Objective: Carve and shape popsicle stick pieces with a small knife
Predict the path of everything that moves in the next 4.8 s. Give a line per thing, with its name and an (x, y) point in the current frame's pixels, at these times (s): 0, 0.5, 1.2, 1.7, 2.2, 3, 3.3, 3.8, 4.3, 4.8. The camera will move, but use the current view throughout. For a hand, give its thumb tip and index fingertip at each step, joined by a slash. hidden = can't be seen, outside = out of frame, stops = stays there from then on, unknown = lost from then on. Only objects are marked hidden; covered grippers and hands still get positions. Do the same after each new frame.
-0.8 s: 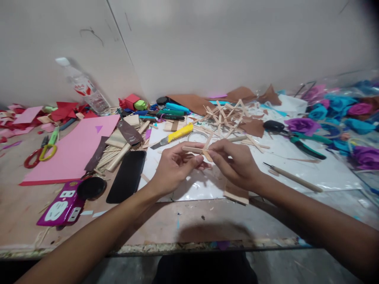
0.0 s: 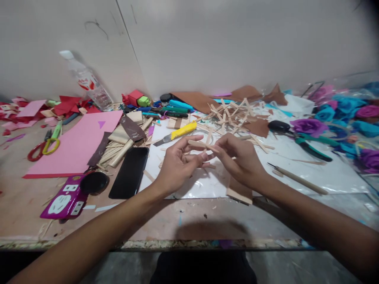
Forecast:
crossed popsicle stick assembly: (207, 147) (209, 148) (209, 149) (208, 150) (208, 150) (208, 146) (209, 146) (208, 148) (208, 152) (209, 154)
left hand: (212, 154)/(204, 138) (214, 158)/(209, 142) (211, 156)/(211, 146) (208, 151)/(210, 147) (209, 151)/(212, 150) (214, 157)/(211, 150) (214, 161)/(212, 154) (213, 159)/(213, 152) (209, 157)/(212, 150) (208, 155)/(214, 150)
right hand: (212, 150)/(216, 153) (214, 152)/(215, 159) (213, 152)/(217, 157) (212, 154)/(215, 158) (212, 150)/(215, 158) (213, 149)/(214, 156) (214, 150)/(217, 156) (211, 155)/(212, 160) stops

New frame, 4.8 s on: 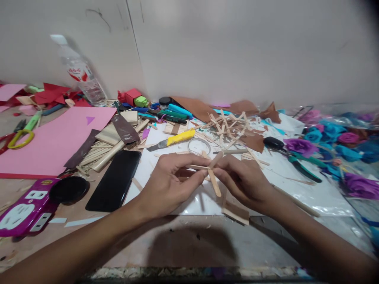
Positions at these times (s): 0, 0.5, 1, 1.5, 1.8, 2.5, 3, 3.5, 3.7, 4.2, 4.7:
crossed popsicle stick assembly: (210, 169) (208, 169) (211, 173) (211, 163) (216, 161) (216, 171) (219, 175) (221, 178) (222, 182) (219, 182) (219, 184)
left hand: (210, 170)/(216, 165) (213, 174)/(214, 166) (208, 176)/(214, 171) (214, 177)/(214, 165) (210, 173)/(208, 157) (212, 180)/(217, 168) (211, 191)/(228, 176) (212, 190)/(228, 179) (214, 193)/(227, 181) (210, 189)/(219, 178) (210, 191)/(219, 184)
right hand: (214, 172)/(216, 177) (213, 176)/(211, 175) (217, 177)/(214, 177) (215, 166)/(216, 172) (215, 166)/(218, 170) (217, 174)/(215, 177) (220, 177)/(218, 179) (220, 179)/(219, 181) (223, 183)/(218, 185) (219, 183)/(218, 187) (222, 185)/(212, 190)

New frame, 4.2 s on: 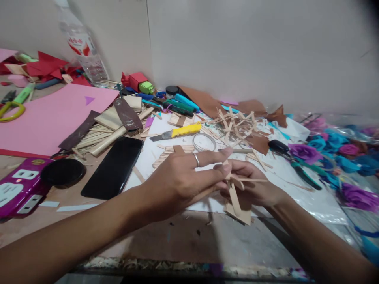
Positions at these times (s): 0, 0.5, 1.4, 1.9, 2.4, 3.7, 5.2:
crossed popsicle stick assembly: (230, 179) (230, 181) (229, 162) (222, 163) (221, 166) (225, 159) (215, 154)
left hand: (220, 186)/(232, 175) (220, 187)/(230, 181) (219, 173)/(230, 145) (219, 170)/(229, 155) (218, 169)/(226, 162) (227, 179)/(227, 147) (215, 166)/(211, 134)
right hand: (230, 181)/(225, 184) (234, 182)/(220, 186) (231, 165)/(230, 170) (226, 168)/(223, 169) (226, 172)/(220, 172) (227, 162)/(225, 176) (217, 160)/(210, 167)

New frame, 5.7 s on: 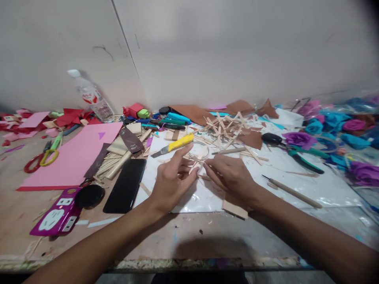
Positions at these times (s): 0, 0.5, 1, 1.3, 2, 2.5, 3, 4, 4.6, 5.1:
left hand: (198, 171)/(193, 146) (201, 169)/(195, 149) (189, 163)/(191, 146) (203, 190)/(200, 142) (202, 185)/(202, 163) (203, 185)/(201, 166) (202, 186)/(203, 160) (203, 184)/(202, 165) (195, 165)/(195, 164) (190, 157)/(189, 156)
right hand: (206, 167)/(207, 170) (209, 166)/(205, 164) (209, 164)/(205, 163) (208, 168)/(204, 165) (209, 169)/(205, 167) (209, 170)/(204, 167) (213, 168)/(206, 165) (211, 170)/(205, 167) (211, 161)/(204, 158) (211, 156)/(205, 155)

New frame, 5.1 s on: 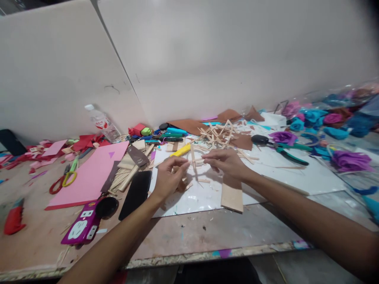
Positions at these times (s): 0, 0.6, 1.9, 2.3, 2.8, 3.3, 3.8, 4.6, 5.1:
crossed popsicle stick assembly: (194, 163) (195, 162) (227, 128) stops
flat wooden block: (232, 195) (232, 195) (232, 195) (232, 195) (232, 195) (232, 195) (232, 195) (237, 188) (229, 182)
left hand: (189, 164)/(188, 163) (189, 163)/(187, 162) (184, 161)/(184, 156) (187, 171)/(183, 150) (184, 169)/(187, 157) (190, 196)/(192, 160) (189, 196)/(193, 160) (216, 202)/(219, 186) (227, 206)/(233, 193)
right hand: (205, 161)/(201, 160) (205, 159)/(203, 157) (228, 132)/(230, 121) (251, 122)/(256, 113) (199, 180)/(192, 174) (194, 188)/(196, 190) (193, 188)/(196, 190) (234, 174)/(233, 177) (227, 166)/(220, 165)

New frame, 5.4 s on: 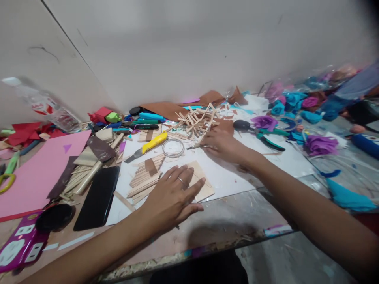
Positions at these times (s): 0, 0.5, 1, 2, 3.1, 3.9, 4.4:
small carving knife with gray-beige handle: (200, 144) (199, 146) (213, 143) (238, 131) (200, 162) (202, 163) (214, 148)
short popsicle stick piece: hidden hidden hidden (174, 175) (176, 168) (193, 180) (194, 181)
left hand: (203, 209)/(205, 182) (202, 213)/(205, 186) (193, 214)/(202, 186) (170, 176)/(172, 176) (176, 172)/(172, 173) (188, 189)/(194, 186) (188, 192)/(196, 185)
right hand: (204, 148)/(199, 148) (200, 149)/(197, 147) (196, 144)/(197, 152) (215, 124)/(220, 138) (197, 169)/(194, 169) (199, 170)/(200, 170) (226, 117)/(220, 158)

